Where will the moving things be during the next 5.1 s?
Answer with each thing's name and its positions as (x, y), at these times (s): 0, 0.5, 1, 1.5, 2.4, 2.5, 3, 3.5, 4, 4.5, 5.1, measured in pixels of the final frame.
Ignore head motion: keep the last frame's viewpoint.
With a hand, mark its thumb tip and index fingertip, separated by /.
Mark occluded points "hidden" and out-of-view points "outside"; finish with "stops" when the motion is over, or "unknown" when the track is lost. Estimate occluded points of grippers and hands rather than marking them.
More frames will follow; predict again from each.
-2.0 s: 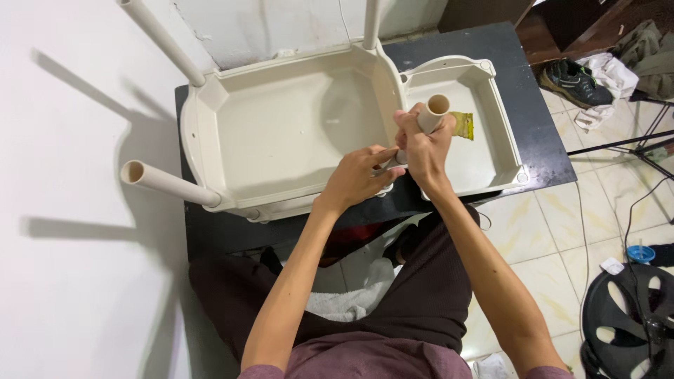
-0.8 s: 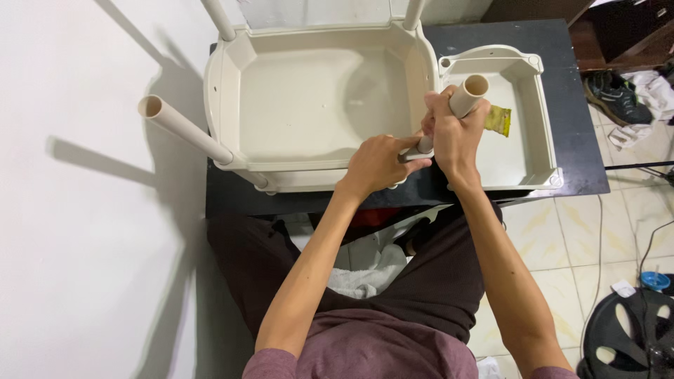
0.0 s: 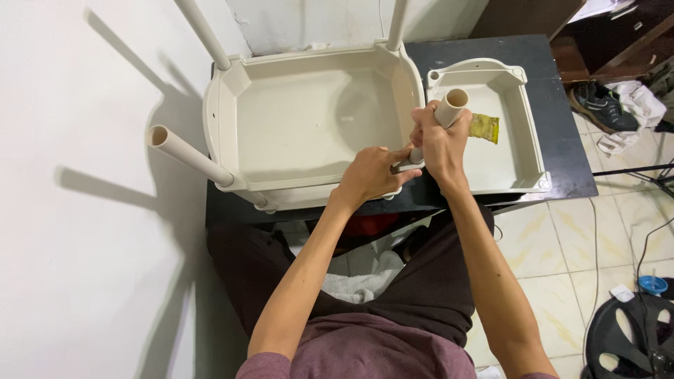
cream plastic tiered rack: (314, 121) (312, 121) (313, 120) (309, 123) (311, 118) (311, 117) (314, 119) (316, 112) (317, 107) (317, 108) (320, 114)
cream plastic tube: (437, 126) (436, 124) (435, 122) (434, 128) (434, 125) (437, 127) (501, 114) (470, 132) (446, 153) (444, 149) (444, 168)
left hand: (419, 175)/(414, 154) (415, 173)/(415, 152) (414, 174)/(412, 152) (413, 175)/(413, 144) (416, 174)/(413, 148) (415, 174)/(412, 150) (418, 169)/(416, 149) (416, 162)/(416, 145) (417, 160)/(417, 142) (418, 148)/(417, 132) (241, 189)/(236, 202)
right hand: (418, 110)/(426, 129) (414, 111)/(422, 136) (416, 130)/(429, 141) (416, 112)/(414, 135) (414, 125)/(426, 138) (418, 130)/(432, 141) (490, 102)/(491, 123) (468, 127)/(469, 121) (446, 164)/(453, 154) (448, 149)/(453, 142) (309, 171)/(321, 166)

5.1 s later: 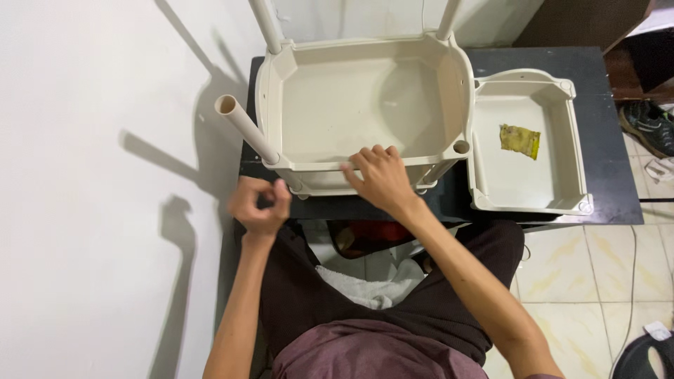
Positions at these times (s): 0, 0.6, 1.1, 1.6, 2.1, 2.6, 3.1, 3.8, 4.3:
cream plastic tiered rack: (360, 109) (362, 113) (354, 119) (362, 112) (370, 102) (373, 105) (364, 105) (365, 103) (363, 97)
cream plastic tube: (250, 132) (273, 154) (288, 167) (393, 176) (457, 159) (462, 154) (465, 139) (461, 140) (459, 137)
cream plastic tube: (265, 23) (239, 35) (212, 48) (245, 114) (281, 142) (285, 158) stops
cream plastic tube: (449, 18) (421, 11) (393, 3) (341, 6) (318, 12) (306, 16) (293, 19) stops
left hand: (281, 174)/(274, 186) (305, 163)/(294, 164) (310, 173)/(302, 180) (389, 204)/(382, 180) (443, 192)/(428, 170) (377, 180)/(374, 182) (422, 186)/(422, 168) (421, 180)/(425, 180) (420, 178)/(428, 172)
right hand: (343, 164)/(355, 160) (385, 160)/(371, 156) (398, 161)/(383, 154) (429, 128)/(421, 123) (481, 154)/(441, 147) (498, 149)/(450, 154) (453, 113)/(447, 138) (433, 132)/(449, 152) (441, 123)/(444, 146)

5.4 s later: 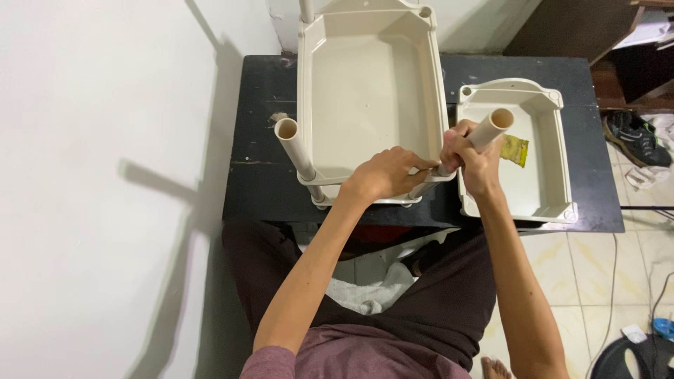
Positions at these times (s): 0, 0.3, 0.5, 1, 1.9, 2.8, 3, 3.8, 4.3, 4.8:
cream plastic tiered rack: (371, 97) (370, 98) (370, 99) (365, 97) (379, 93) (377, 96) (374, 99) (364, 111) stops
cream plastic tube: (474, 143) (476, 142) (475, 139) (538, 115) (477, 168) (484, 179) stops
cream plastic tube: (297, 152) (297, 152) (297, 152) (297, 152) (297, 152) (316, 150) (339, 162) (445, 159) (490, 126) (490, 125)
cream plastic tube: (306, 11) (306, 11) (306, 11) (306, 11) (306, 11) (301, 8) (282, 18) (241, 69) (249, 122) (253, 121)
left hand: (429, 177)/(438, 170) (427, 176)/(433, 170) (426, 177)/(434, 171) (424, 168)/(430, 164) (449, 137)/(452, 134) (309, 166)/(325, 163) (325, 177)/(336, 179) (411, 192)/(394, 185) (448, 170)/(448, 150) (452, 170)/(452, 153)
right hand: (450, 135)/(455, 150) (452, 128)/(454, 155) (446, 132)/(457, 154) (534, 124)/(525, 110) (483, 169)/(485, 160) (363, 156)/(379, 177) (386, 158)/(395, 177) (431, 137)/(425, 158) (474, 114)/(466, 134) (466, 128)/(478, 140)

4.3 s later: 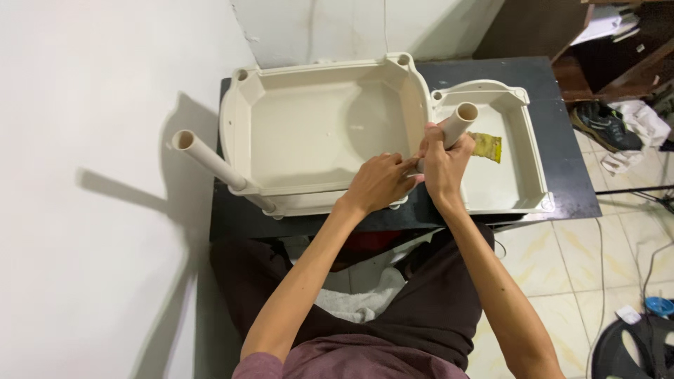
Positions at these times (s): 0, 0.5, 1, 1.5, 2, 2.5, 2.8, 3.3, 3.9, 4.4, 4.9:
cream plastic tube: (444, 138) (446, 137) (444, 135) (445, 137) (445, 138) (444, 136) (446, 135) (452, 135) (444, 138) (495, 124) (489, 142)
left hand: (419, 180)/(418, 160) (422, 180)/(421, 163) (417, 183)/(421, 163) (420, 181)/(419, 163) (420, 183)/(420, 164) (421, 181)/(419, 161) (421, 181)/(416, 164) (421, 181)/(416, 164) (419, 183)/(416, 165) (427, 182)/(420, 165) (461, 129)/(462, 126)
right hand: (432, 125)/(427, 145) (428, 138)/(441, 149) (428, 121)/(427, 148) (423, 130)/(433, 146) (424, 130)/(429, 151) (421, 139)/(436, 150) (426, 129)/(424, 144) (428, 141)/(442, 154) (417, 135)/(423, 156) (455, 123)/(460, 145) (486, 159)/(492, 145)

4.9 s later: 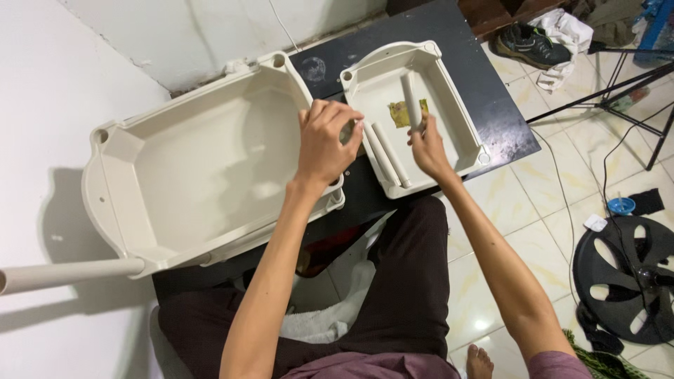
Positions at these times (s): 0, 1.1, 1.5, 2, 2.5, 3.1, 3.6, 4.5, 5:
cream plastic tiered rack: (211, 174) (210, 178) (214, 175) (208, 176) (207, 181) (230, 158) (223, 172) (226, 156) (242, 155)
cream plastic tube: (414, 111) (404, 147) (400, 161) stops
cream plastic tube: (69, 274) (69, 274) (69, 274) (69, 264) (89, 276) (71, 283) (65, 290) (43, 298) (69, 287)
left hand: (362, 124)/(362, 120) (295, 157)/(292, 133) (199, 225)/(196, 214) (196, 219)/(208, 236) (118, 243)/(115, 225) (171, 216)/(178, 220) (145, 222)/(152, 198) (151, 206)/(157, 192) (168, 204)/(161, 196)
right hand: (416, 131)/(419, 113) (359, 125)/(358, 117) (240, 211)/(261, 215) (248, 204)/(274, 208) (212, 212)/(224, 212) (73, 260)/(104, 275) (93, 270)/(109, 274) (72, 273)/(90, 272) (83, 268)/(101, 272)

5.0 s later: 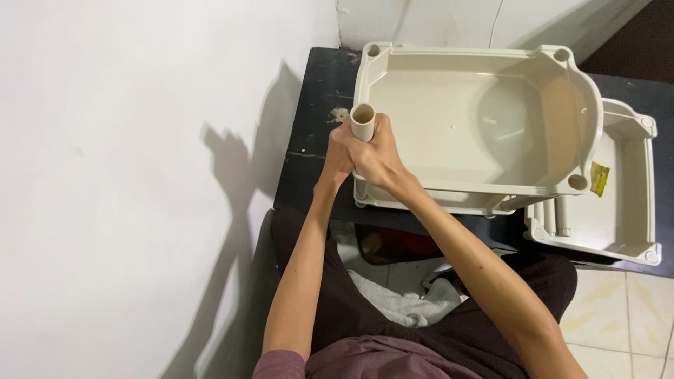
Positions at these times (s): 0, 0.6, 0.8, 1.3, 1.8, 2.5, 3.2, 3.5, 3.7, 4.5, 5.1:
cream plastic tiered rack: (476, 124) (469, 121) (472, 122) (468, 122) (471, 120) (473, 119) (464, 123) (463, 118) (465, 120) stops
cream plastic tube: (362, 137) (365, 139) (367, 140) (365, 133) (368, 136) (370, 137) (363, 139) (362, 135) (364, 138) (366, 137) (385, 126)
left hand: (370, 130)/(365, 121) (358, 123)/(356, 109) (365, 132)/(362, 117) (360, 123)/(356, 108) (362, 130)/(358, 108) (361, 120)/(365, 115) (358, 132)/(354, 143) (356, 127)/(360, 134) (357, 126)/(357, 117) (359, 127)/(361, 119) (358, 128)/(360, 128)
right hand: (338, 134)/(346, 144) (343, 135)/(347, 146) (341, 134)/(348, 147) (343, 137)/(348, 149) (342, 150)/(357, 152) (349, 150)/(361, 154) (335, 130)/(345, 146) (338, 136)/(346, 147) (340, 140)/(346, 150) (342, 140)/(350, 150) (359, 127)/(366, 142)

